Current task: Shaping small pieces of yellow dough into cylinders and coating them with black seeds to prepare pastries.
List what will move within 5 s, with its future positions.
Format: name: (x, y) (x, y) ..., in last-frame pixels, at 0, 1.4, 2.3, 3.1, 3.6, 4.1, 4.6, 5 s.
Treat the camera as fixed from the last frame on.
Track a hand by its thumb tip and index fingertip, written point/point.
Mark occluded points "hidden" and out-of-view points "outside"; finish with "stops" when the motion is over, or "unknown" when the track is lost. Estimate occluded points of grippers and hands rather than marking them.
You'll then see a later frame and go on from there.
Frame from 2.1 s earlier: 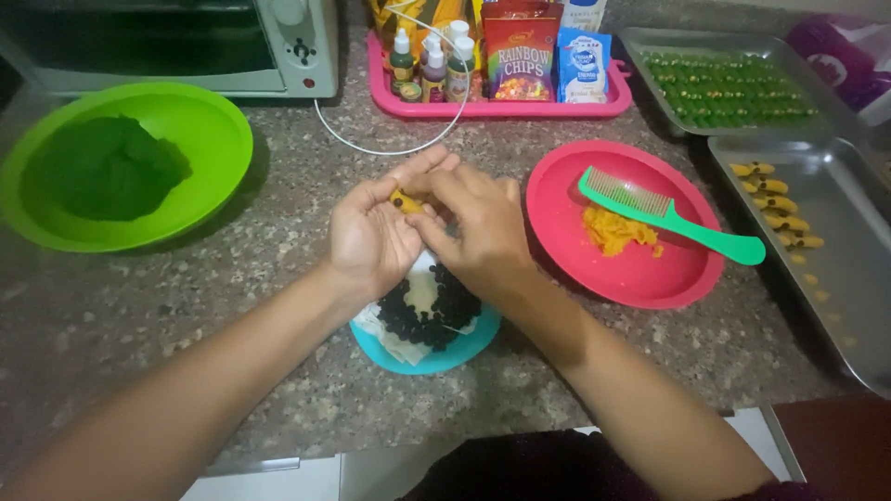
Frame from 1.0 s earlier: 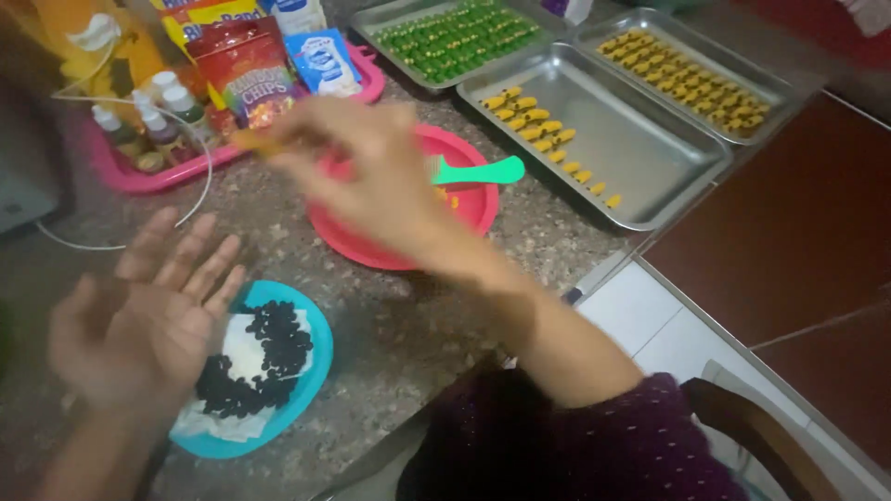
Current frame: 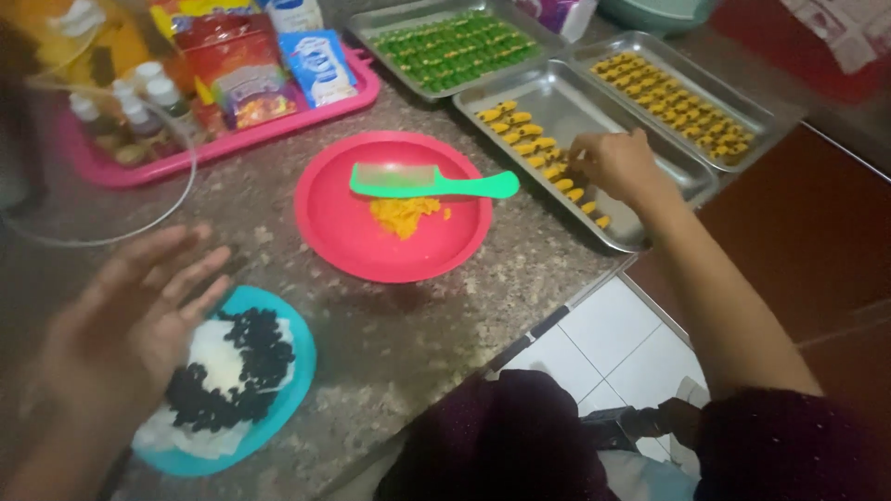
green plastic comb: (433, 184) (407, 191) (288, 248) stops
yellow dough cylinder with seeds: (574, 166) (554, 174) stops
lump of yellow dough: (404, 214) (404, 214) (381, 202) (364, 214) (361, 212) (320, 241) stops
left hand: (119, 283)/(175, 239) (119, 299)/(194, 246) (199, 328)/(243, 273) (292, 371)/(294, 291) (300, 372)/(308, 300) (310, 379)/(306, 295) stops
right hand: (570, 162)/(574, 163) (437, 198)/(444, 193) (378, 232)/(403, 195) (368, 236)/(380, 207) (362, 237)/(374, 197) (321, 273)/(322, 228) (432, 218)/(428, 217) (366, 245)/(365, 230)

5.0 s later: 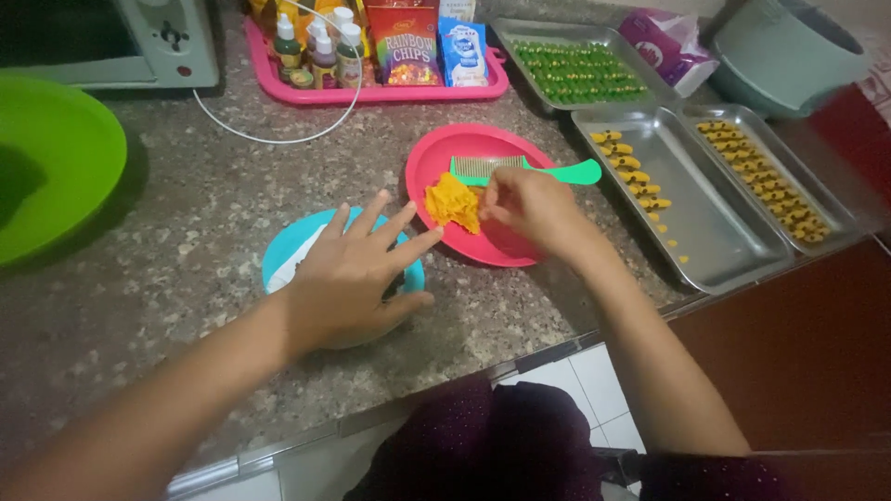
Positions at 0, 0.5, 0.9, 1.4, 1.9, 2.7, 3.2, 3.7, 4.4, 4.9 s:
small yellow dough piece: hidden hidden hidden hidden hidden hidden (470, 201) (480, 193) (482, 161) (483, 184)
left hand: (433, 300)/(440, 234) (428, 299)/(439, 234) (425, 300)/(439, 236) (428, 300)/(438, 234) (427, 298)/(437, 234) (429, 298)/(435, 234) (431, 297)/(435, 235) (431, 294)/(433, 239) (486, 177)/(482, 142) (481, 185)/(481, 179)
right hand: (486, 215)/(488, 202) (465, 208)/(462, 196) (466, 203)/(465, 188) (478, 204)/(466, 194) (478, 210)/(465, 195) (484, 209)/(479, 190) (464, 206)/(474, 198) (485, 203)/(478, 188) (494, 165)/(487, 136) (485, 190)/(484, 173)

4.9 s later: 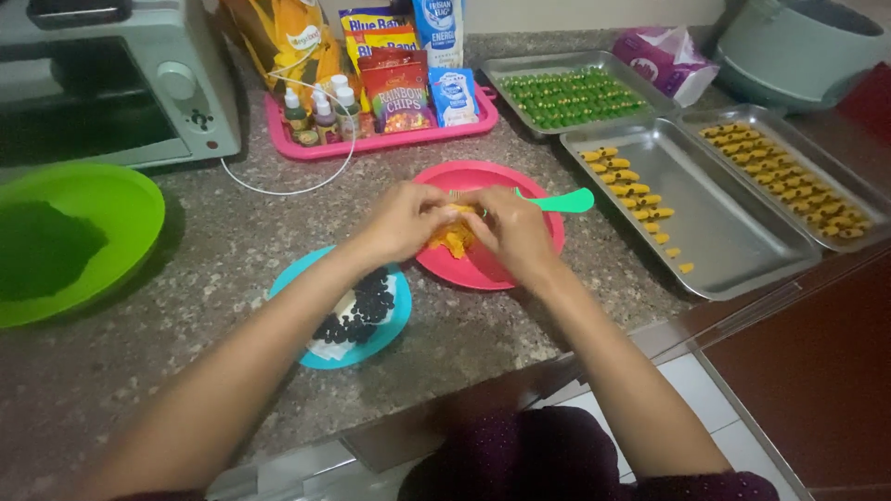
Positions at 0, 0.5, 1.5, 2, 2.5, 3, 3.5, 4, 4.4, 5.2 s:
small yellow dough piece: (459, 210) (490, 197) (420, 223) (340, 224) hidden hidden hidden hidden hidden (451, 186)
left hand: (456, 212)/(459, 206) (455, 210)/(459, 185) (430, 201)/(440, 160) (333, 183)/(364, 163) (351, 203)/(405, 198) (268, 232)/(313, 157) (268, 195)/(346, 175) (264, 200)/(318, 160) (262, 191)/(341, 174) (345, 203)/(362, 225)
right hand: (460, 215)/(458, 200) (501, 206)/(489, 183) (469, 203)/(471, 199) (450, 235)/(449, 223) (314, 246)/(291, 157) (255, 278)/(212, 174) (241, 300)/(198, 188) (264, 211)/(230, 141) (252, 185)/(244, 120) (453, 204)/(456, 187)

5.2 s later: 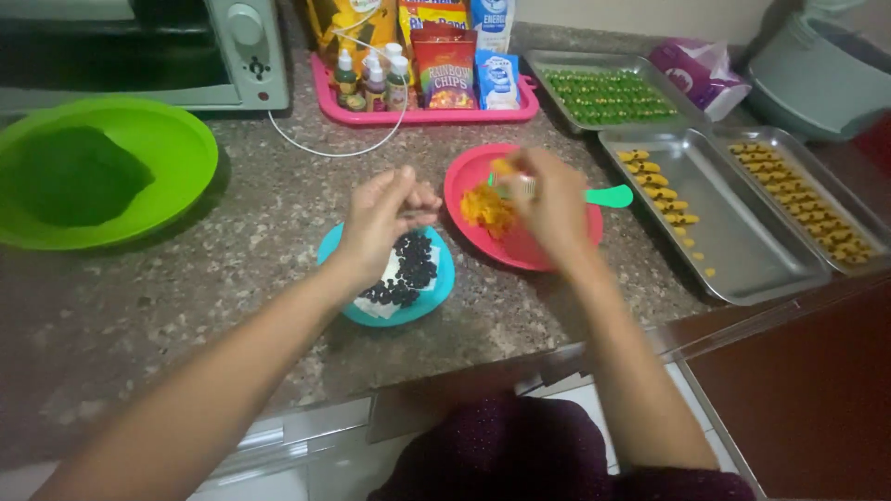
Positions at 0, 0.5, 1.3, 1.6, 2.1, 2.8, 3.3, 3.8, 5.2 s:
green plastic comb: (564, 192) (557, 198) (570, 192) (530, 213) (482, 209) (474, 216) (476, 221) (478, 212) (555, 213)
small yellow dough piece: (501, 167) (564, 163) (596, 153) (552, 166) (483, 178) hidden hidden (452, 195) (552, 168)
left hand: (408, 169)/(419, 193) (604, 350)/(630, 342) (593, 258)/(596, 197) (448, 157)/(466, 160) (412, 156)/(450, 151) (427, 178)/(448, 175) (421, 182)/(425, 180) (404, 172)/(447, 168) (384, 135)/(409, 119)
right hand: (501, 185)/(506, 169) (556, 167)/(576, 167) (593, 163)/(604, 154) (543, 179)/(558, 162) (487, 189)/(486, 174) (434, 163)/(424, 118) (439, 145)/(446, 99) (463, 187)/(462, 164) (548, 176)/(550, 171)

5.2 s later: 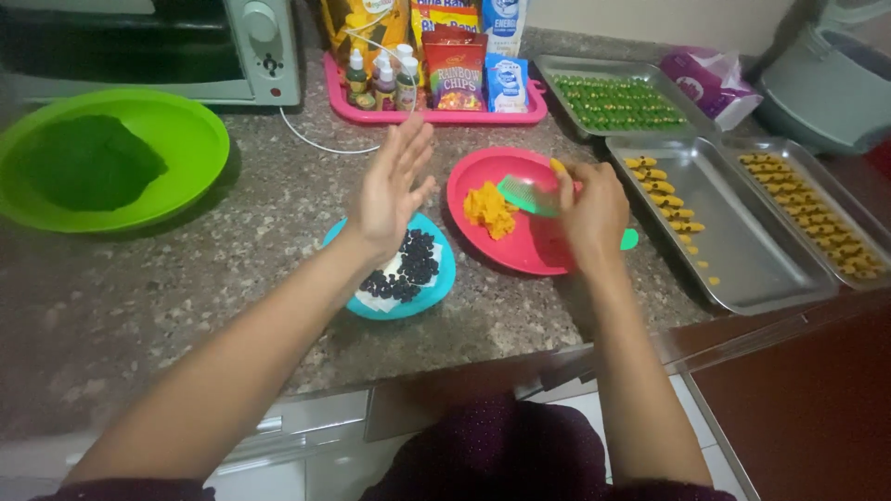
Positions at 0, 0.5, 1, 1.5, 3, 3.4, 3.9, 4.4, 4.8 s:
small yellow dough piece: (558, 167) (422, 176) (353, 180) (355, 193) (372, 195) (371, 198) (357, 188) (359, 187) (373, 192)
left hand: (393, 126)/(418, 114) (413, 151)/(441, 140) (361, 154)/(389, 141) (370, 165)/(400, 157) (378, 169)/(404, 171) (380, 166)/(407, 169) (360, 162)/(395, 154) (351, 162)/(392, 151) (368, 172)/(405, 158)
right hand: (554, 174)/(556, 170) (424, 194)/(431, 162) (484, 202)/(484, 204) (405, 245)/(411, 247) (377, 184)/(381, 181) (383, 186)/(382, 184) (397, 242)/(392, 242) (398, 251)/(405, 240) (381, 199)/(395, 192)

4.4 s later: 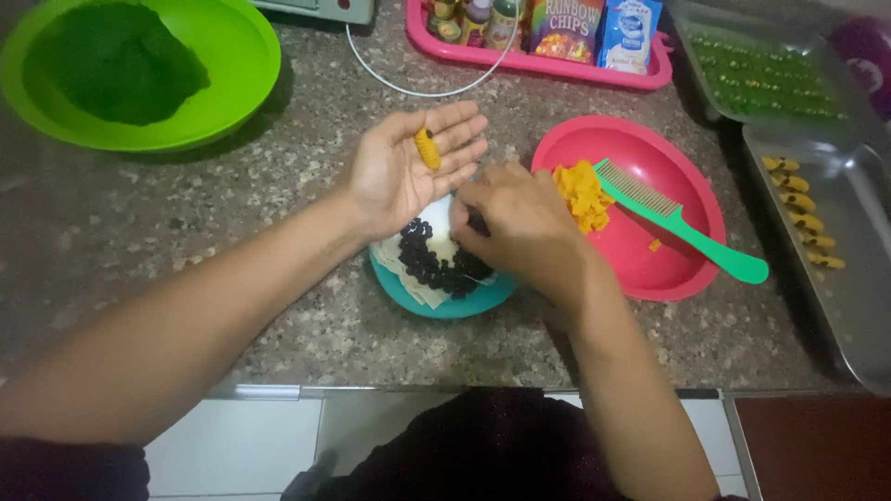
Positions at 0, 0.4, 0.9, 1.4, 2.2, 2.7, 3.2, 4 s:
small yellow dough piece: (427, 149) (445, 158) (448, 160) (445, 159) (609, 119) outside (847, 279) (871, 293)
left hand: (422, 110)/(473, 103) (439, 127)/(488, 114) (448, 135)/(491, 124) (436, 125)/(487, 108) (452, 121)/(507, 101) (418, 171)/(454, 161) (406, 174)/(447, 168) (445, 185)/(483, 194)
right hand: (457, 230)/(469, 220) (452, 167)/(472, 162) (442, 171)/(468, 147) (434, 178)/(464, 150) (565, 136)/(577, 125) outside (845, 285)/(848, 279) (629, 229)/(636, 228)

